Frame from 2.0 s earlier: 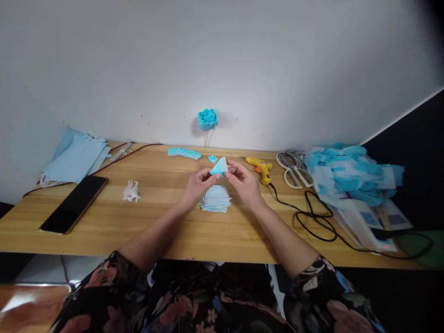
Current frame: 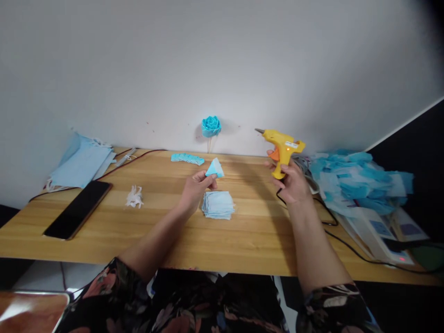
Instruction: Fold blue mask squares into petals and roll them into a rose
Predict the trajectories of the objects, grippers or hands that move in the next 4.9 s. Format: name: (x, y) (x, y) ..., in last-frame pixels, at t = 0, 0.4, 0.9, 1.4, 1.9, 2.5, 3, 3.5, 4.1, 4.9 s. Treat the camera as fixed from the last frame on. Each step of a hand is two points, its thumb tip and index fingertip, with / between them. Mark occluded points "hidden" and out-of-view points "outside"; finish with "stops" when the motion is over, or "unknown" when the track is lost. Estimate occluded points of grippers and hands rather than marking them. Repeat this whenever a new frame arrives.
yellow hot glue gun: (282, 147) (266, 164) (256, 168) (255, 169) (254, 169) (261, 166) (253, 167) stops
right hand: (278, 165)/(269, 154) (263, 172)/(256, 171) (259, 175)/(251, 180) (256, 176)/(251, 181) (256, 176)/(252, 182) (261, 174)/(253, 178) (256, 174)/(248, 178) (252, 176)/(247, 182) stops

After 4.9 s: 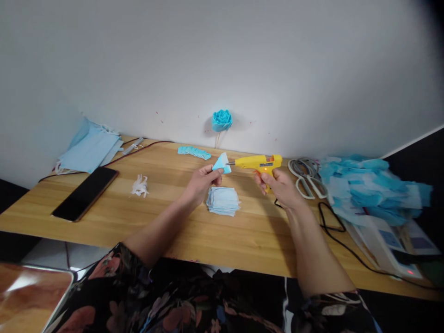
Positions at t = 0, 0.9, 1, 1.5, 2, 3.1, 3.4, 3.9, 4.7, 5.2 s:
folded blue mask petal: (223, 164) (226, 165) (225, 164) (227, 167) (230, 167) (231, 166) (229, 167) (230, 169) (227, 173) (229, 177)
yellow hot glue gun: (263, 165) (271, 172) stops
right hand: (260, 173)/(258, 180) (285, 166)/(285, 174) (271, 158)/(266, 160) (230, 155)/(230, 161) (238, 156)/(231, 155) (232, 174)/(237, 181) (231, 175)/(236, 182) (231, 174)/(234, 183) (230, 179)/(236, 188) (229, 179)/(236, 188)

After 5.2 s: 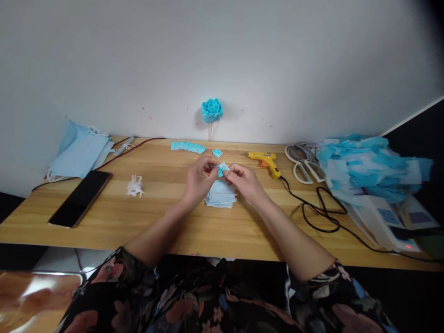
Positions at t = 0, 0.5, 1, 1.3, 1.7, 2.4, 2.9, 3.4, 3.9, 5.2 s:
left hand: (216, 168)/(218, 167) (215, 169)/(220, 168) (214, 169)/(221, 168) (215, 169)/(223, 168) (217, 170)/(224, 169) (225, 167)/(222, 172) (221, 168)/(219, 172) (226, 173)/(223, 176) (227, 173)/(222, 174) (227, 174)/(218, 179)
right hand: (222, 171)/(231, 180) (222, 172)/(231, 180) (221, 172)/(230, 180) (227, 164)/(225, 178) (224, 168)/(226, 179) (227, 169)/(227, 177) (227, 166)/(227, 177) (226, 171)/(224, 156) stops

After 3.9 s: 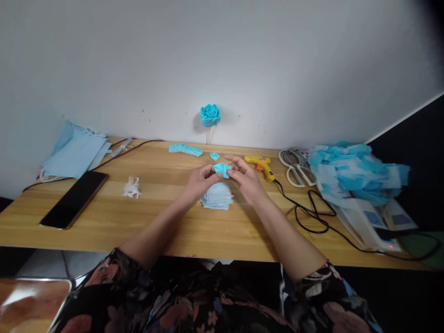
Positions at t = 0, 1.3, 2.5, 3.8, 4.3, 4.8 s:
left hand: (224, 175)/(220, 177) (224, 177)/(215, 182) (227, 177)/(217, 181) (219, 173)/(221, 162) (221, 171)/(221, 168) (223, 171)/(221, 170)
right hand: (226, 171)/(224, 158) (226, 169)/(223, 158) (234, 161)/(230, 154) (230, 171)/(228, 172) stops

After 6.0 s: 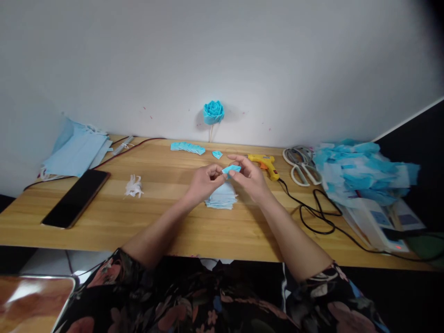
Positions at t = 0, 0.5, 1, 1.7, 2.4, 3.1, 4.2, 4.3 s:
folded blue mask petal: (231, 169) (229, 168) (230, 168) (230, 170) (229, 168) (230, 175) (224, 160) (226, 161)
left hand: (230, 176)/(221, 179) (228, 172)/(221, 176) (227, 168)/(222, 170) (228, 171)/(223, 174) (227, 174)/(222, 178) (228, 178)/(222, 182) (223, 166)/(217, 172) (225, 167)/(219, 173)
right hand: (228, 171)/(226, 157) (234, 166)/(230, 153) (230, 173)/(226, 154) (229, 175)/(224, 156) (231, 168)/(228, 154) (232, 166)/(230, 153) (247, 155)/(238, 161) (236, 161)/(231, 167)

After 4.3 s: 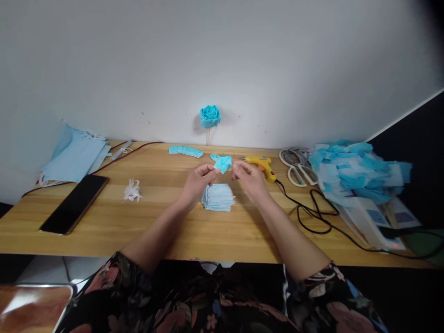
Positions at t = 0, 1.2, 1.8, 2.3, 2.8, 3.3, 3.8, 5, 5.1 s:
folded blue mask petal: (223, 164) (230, 171) (227, 176) (226, 167) (226, 169) (229, 176) (224, 166) (225, 171) (224, 171)
left hand: (222, 170)/(217, 175) (230, 177)/(221, 180) (230, 179)/(221, 182) (224, 173)/(219, 177) (227, 175)/(219, 178) (226, 179)/(222, 182) (220, 172)/(218, 176) stops
right hand: (232, 164)/(228, 169) (223, 172)/(228, 177) (225, 170)/(227, 171) (227, 169)/(226, 159) (234, 162)/(232, 151) (229, 167)/(233, 150) (243, 156)/(234, 162) (232, 165)/(227, 156) (228, 168)/(224, 156)

